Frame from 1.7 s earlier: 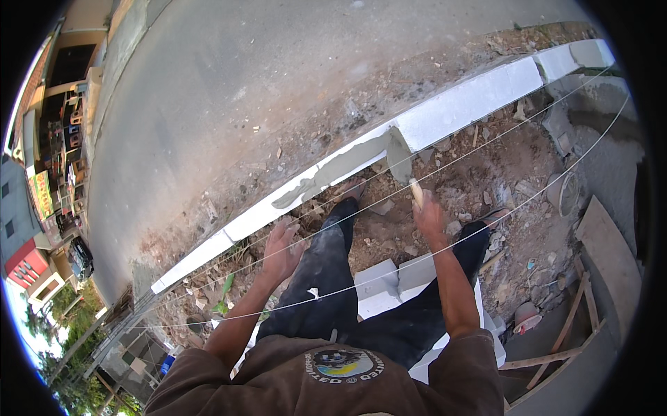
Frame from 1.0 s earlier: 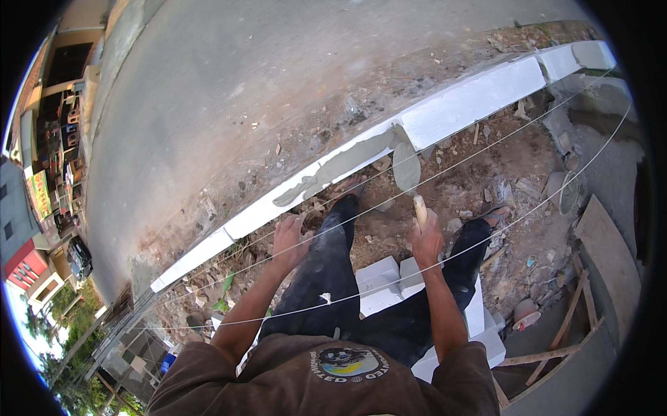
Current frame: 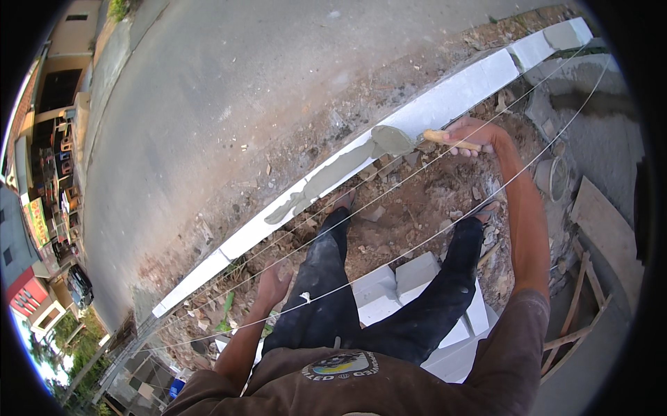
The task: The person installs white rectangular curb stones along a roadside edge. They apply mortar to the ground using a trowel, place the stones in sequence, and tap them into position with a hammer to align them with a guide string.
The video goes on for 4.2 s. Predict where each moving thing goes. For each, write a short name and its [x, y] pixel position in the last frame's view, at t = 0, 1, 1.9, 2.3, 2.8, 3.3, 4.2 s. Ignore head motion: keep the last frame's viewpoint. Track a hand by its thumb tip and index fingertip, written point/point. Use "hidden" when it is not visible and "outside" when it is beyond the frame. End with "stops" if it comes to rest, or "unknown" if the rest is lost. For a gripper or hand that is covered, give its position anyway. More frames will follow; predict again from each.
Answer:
mortar trowel with wooden handle: [407, 140] [415, 137] [570, 194] [563, 183] stops
long white rectangular block: [419, 277] [419, 277] [419, 277] [419, 277] [419, 277] [419, 277] [503, 313]
left hand: [292, 273]/[284, 261] [298, 270]/[291, 259] [337, 252]/[326, 241] [362, 251]/[351, 242] [371, 242]/[358, 232] [373, 224]/[368, 214] [387, 208]/[378, 195]
right hand: [445, 137]/[446, 144] [465, 157]/[441, 141] [569, 215]/[572, 213] [567, 192]/[568, 192] [541, 222]/[542, 218] [405, 318]/[408, 317] [467, 276]/[445, 303]

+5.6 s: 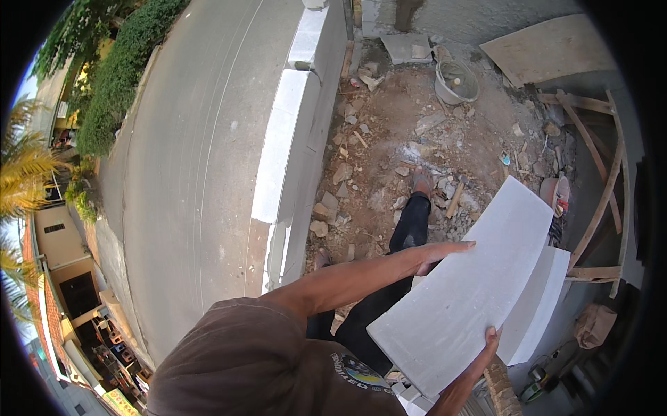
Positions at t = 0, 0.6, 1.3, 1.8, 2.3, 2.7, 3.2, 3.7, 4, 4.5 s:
long white rectangular block: [469, 291] [441, 239] [310, 273] [265, 287] [307, 304] [314, 286] [302, 295] [282, 290] [272, 282] [271, 272]
left hand: [472, 243]/[472, 258] [408, 305]/[379, 225] [297, 307]/[280, 267] [263, 332]/[240, 300] [299, 336]/[273, 302] [305, 313]/[282, 281] [301, 319]/[273, 292] [282, 325]/[255, 303] [277, 314]/[250, 294] [274, 309]/[247, 288]
right hand: [493, 328]/[491, 313] [483, 263]/[455, 232] [362, 271]/[353, 259] [313, 285]/[307, 278] [346, 285]/[328, 283] [355, 272]/[342, 269] [329, 279]/[318, 279] [310, 278]/[309, 277] [296, 269]/[296, 269] [295, 263]/[293, 265]

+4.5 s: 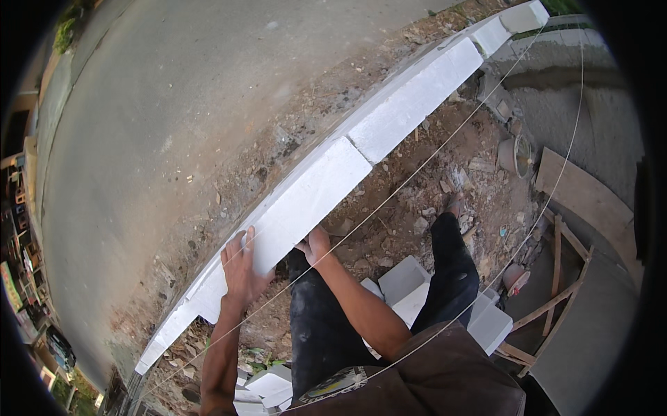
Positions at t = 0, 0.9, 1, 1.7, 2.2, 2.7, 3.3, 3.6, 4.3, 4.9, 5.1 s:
long white rectangular block: [290, 216] [271, 212] [273, 207] [272, 218] stops
hammer with wooden handle: hidden [478, 225] [479, 226] [485, 232] [489, 236] [411, 209] [368, 208] [410, 222] [352, 217] [355, 200] [364, 200]
left hand: [268, 269]/[249, 226] [260, 264]/[233, 222] [261, 263]/[233, 219] [266, 261]/[234, 223] [260, 255]/[227, 220] [263, 251]/[231, 221] [263, 252]/[230, 220] [264, 253]/[234, 220] [286, 269]/[258, 242] [285, 245]/[259, 212] [289, 238]/[262, 208]
right hand: [309, 215]/[299, 215] [434, 204]/[428, 202] [465, 211]/[461, 208] [448, 243]/[450, 238] [483, 241]/[481, 244] [380, 213]/[381, 217] [337, 218]/[337, 222] [389, 257]/[393, 249] [360, 243]/[365, 229] [374, 203]/[379, 190] [379, 193]/[383, 181]

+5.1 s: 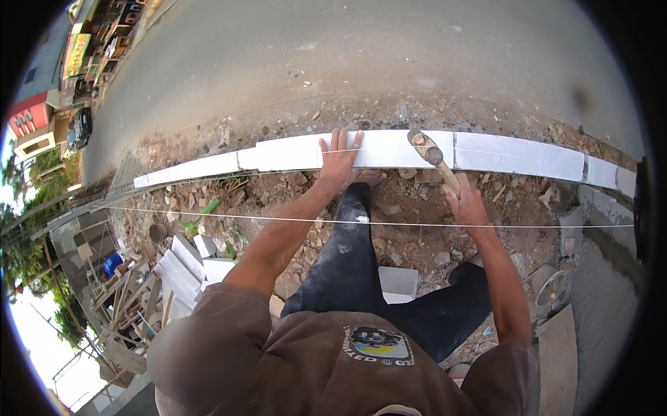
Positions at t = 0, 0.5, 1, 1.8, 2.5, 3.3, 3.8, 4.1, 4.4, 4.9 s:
hammer with wooden handle: [440, 166] [443, 160] [450, 162] [370, 164] [374, 167] [435, 169] [430, 161] [420, 160] [415, 165] [417, 169]
left hand: [357, 170]/[359, 132] [310, 178]/[301, 135] [276, 170]/[280, 140] [275, 170]/[280, 143] [295, 181]/[288, 141] [332, 164]/[351, 136] [330, 163]/[348, 137] [330, 161]/[348, 136] [331, 163]/[348, 136] [341, 167]/[354, 141]
right hand: [445, 187]/[453, 183] [456, 184]/[463, 181] [459, 183]/[465, 179] [388, 187]/[397, 180] [390, 192]/[400, 189] [438, 192]/[448, 194] [435, 189]/[444, 193] [427, 187]/[436, 189] [423, 188]/[432, 187] [422, 195]/[429, 195]

